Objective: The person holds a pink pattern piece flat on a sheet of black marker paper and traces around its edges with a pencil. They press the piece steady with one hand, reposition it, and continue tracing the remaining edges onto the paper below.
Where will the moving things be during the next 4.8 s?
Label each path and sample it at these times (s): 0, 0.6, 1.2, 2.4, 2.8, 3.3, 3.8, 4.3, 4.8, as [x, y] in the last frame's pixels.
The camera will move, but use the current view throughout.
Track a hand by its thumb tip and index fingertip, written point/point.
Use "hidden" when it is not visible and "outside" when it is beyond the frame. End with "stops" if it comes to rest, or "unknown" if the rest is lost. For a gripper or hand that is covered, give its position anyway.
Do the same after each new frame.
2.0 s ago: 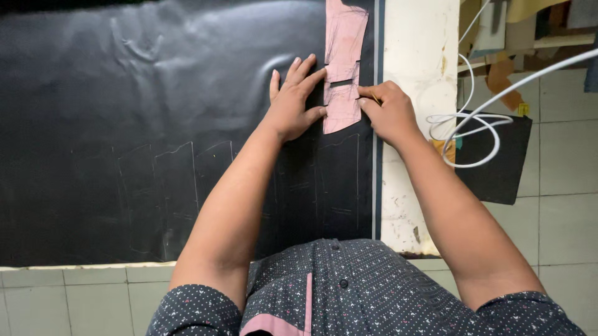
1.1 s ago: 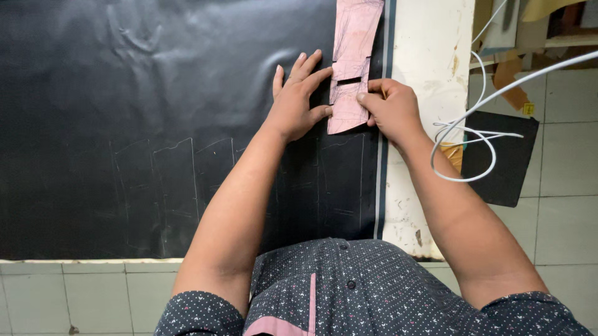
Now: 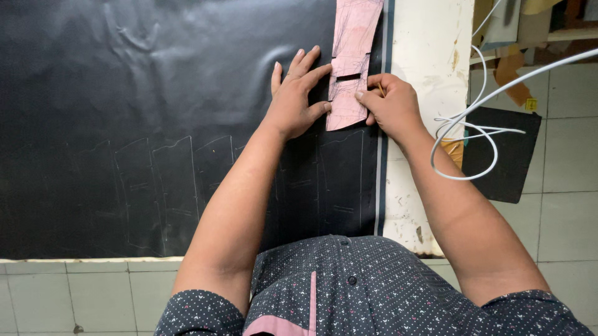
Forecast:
pink pattern piece: [352, 57] [353, 66] [341, 69] [332, 73] [311, 79] [295, 76] [312, 83] [333, 78] [332, 81]
thin gold pencil: [381, 91] [382, 102] [376, 115] hidden [352, 126] [358, 129] [369, 132] [376, 129] [376, 130]
left hand: [328, 110]/[330, 67] [322, 109]/[317, 67] [322, 115]/[325, 75] [319, 116]/[319, 82] [283, 103]/[277, 63] [310, 111]/[306, 79] [302, 126]/[298, 82] [317, 117]/[313, 76] [318, 126]/[314, 80]
right hand: [359, 94]/[362, 88] [372, 106]/[375, 89] [364, 126]/[361, 98] [359, 111]/[349, 105] [333, 131]/[327, 108] [346, 139]/[344, 114] [353, 136]/[350, 115] [356, 132]/[353, 116] [357, 131]/[355, 118]

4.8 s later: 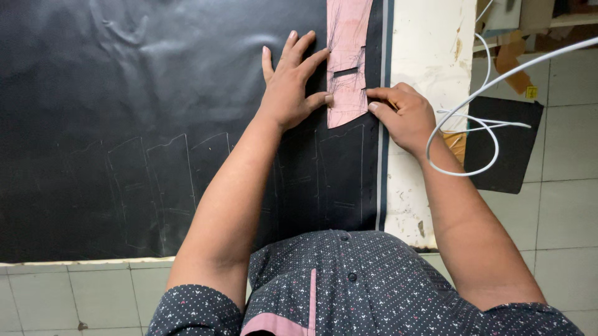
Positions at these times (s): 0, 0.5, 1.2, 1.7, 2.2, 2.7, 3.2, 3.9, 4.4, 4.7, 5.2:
pink pattern piece: [347, 52] [349, 53] [350, 52] [352, 42] [357, 39] [354, 47] [349, 48] [346, 49] stops
thin gold pencil: [394, 106] [394, 106] hidden hidden hidden hidden hidden hidden [381, 100] stops
left hand: [331, 104]/[326, 53] [332, 102]/[329, 52] [334, 95]/[335, 53] [335, 90]/[336, 46] [336, 78]/[341, 42] [337, 84]/[339, 52] [330, 87]/[331, 52] [330, 89]/[329, 54] [333, 92]/[330, 54] [331, 93]/[330, 56] [332, 94]/[331, 59]
right hand: [374, 108]/[371, 94] [374, 107]/[372, 91] [374, 99]/[373, 90] [377, 91]/[373, 80] [383, 88]/[376, 76] [379, 92]/[374, 84] [372, 101]/[368, 85] [372, 103]/[368, 84] stops

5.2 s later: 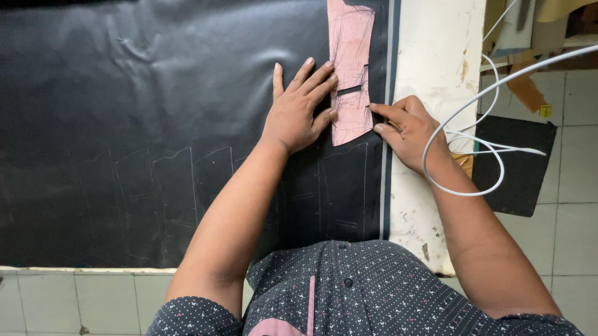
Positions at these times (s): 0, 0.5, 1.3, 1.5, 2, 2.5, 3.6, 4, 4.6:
right hand: [379, 129]/[375, 107] [377, 131]/[379, 114] [380, 130]/[382, 114] [381, 129]/[383, 115] [381, 129]/[383, 117] [381, 132]/[379, 121] stops

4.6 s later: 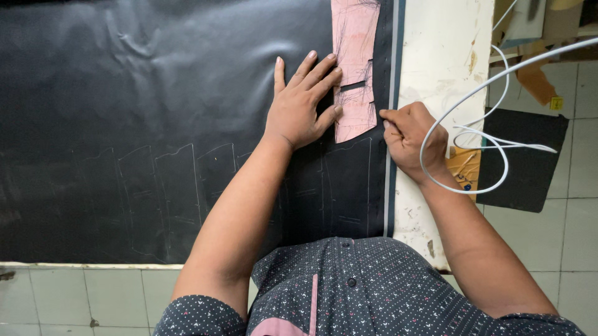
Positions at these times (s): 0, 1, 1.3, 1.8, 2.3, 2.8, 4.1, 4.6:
pink pattern piece: [354, 66] [353, 66] [354, 66] [354, 67] [353, 65] [352, 63] [335, 69] [337, 74]
thin gold pencil: hidden hidden hidden hidden hidden hidden [360, 72] [307, 136]
left hand: [341, 109]/[339, 69] [339, 106]/[338, 68] [339, 107]/[338, 69] [339, 108]/[338, 69] [340, 112]/[336, 68] [340, 109]/[335, 65] [354, 123]/[340, 105] [377, 163]/[381, 136]
right hand: [390, 122]/[385, 112] [378, 126]/[379, 115] [378, 127]/[381, 116] [377, 126]/[380, 116] [376, 126]/[379, 114] [378, 125]/[376, 111] [348, 76]/[347, 74] [299, 140]/[306, 139]

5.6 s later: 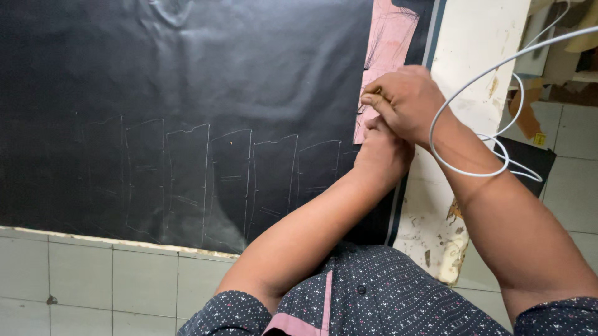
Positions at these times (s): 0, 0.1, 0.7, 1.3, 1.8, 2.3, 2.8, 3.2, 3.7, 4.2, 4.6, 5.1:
pink pattern piece: [383, 67] [385, 61] [387, 65] [397, 55] [401, 57] [405, 59] [406, 60] [406, 60] [404, 69] [402, 72] stops
thin gold pencil: [366, 101] [374, 82] [382, 48] outside outside [462, 1] [443, 62] [444, 69] [437, 114] [433, 130] [413, 146] [429, 109]
left hand: [401, 142]/[390, 124] [399, 132]/[387, 109] [392, 116]/[399, 89] [390, 109]/[393, 69] [390, 112]/[395, 74] [392, 111]/[399, 72] [393, 107]/[402, 68] [394, 100]/[400, 71] [387, 109]/[400, 74] [386, 123]/[394, 85] [385, 123]/[390, 88] [376, 111]/[389, 88]
right hand: [365, 97]/[368, 96] [368, 85]/[372, 87] [379, 46]/[382, 48] outside outside outside/[469, 2] [442, 57]/[440, 61] [448, 67]/[445, 68] [439, 112]/[436, 113] [435, 130]/[434, 130] [412, 147]/[412, 143] [422, 104]/[418, 107]

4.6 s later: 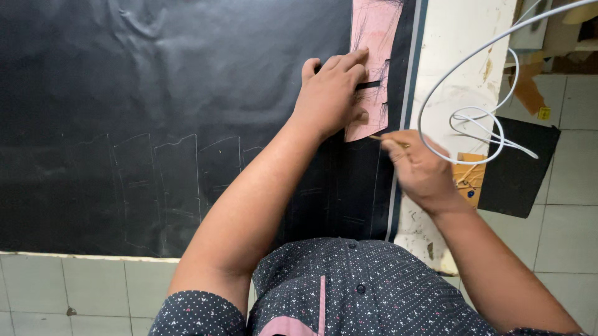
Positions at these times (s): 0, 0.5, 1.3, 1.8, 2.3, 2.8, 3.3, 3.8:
pink pattern piece: [371, 64] [371, 65] [371, 66] [372, 66] [353, 78] [310, 68] stops
thin gold pencil: [389, 141] [403, 99] [387, 84] [400, 88] [391, 114] [381, 113] [370, 113] [358, 112]
left hand: [361, 117]/[361, 80] [350, 106]/[361, 80] [348, 104]/[357, 84] [350, 100]/[361, 81] [345, 101]/[337, 81] [262, 79]/[280, 32] [288, 123]/[293, 64] [290, 128]/[293, 70]
right hand: [387, 142]/[388, 137] [394, 94]/[391, 98] [385, 83]/[387, 83] [402, 87]/[403, 87] [392, 115]/[380, 112] [372, 107]/[366, 99] [349, 128]/[335, 111] [342, 116]/[340, 94]

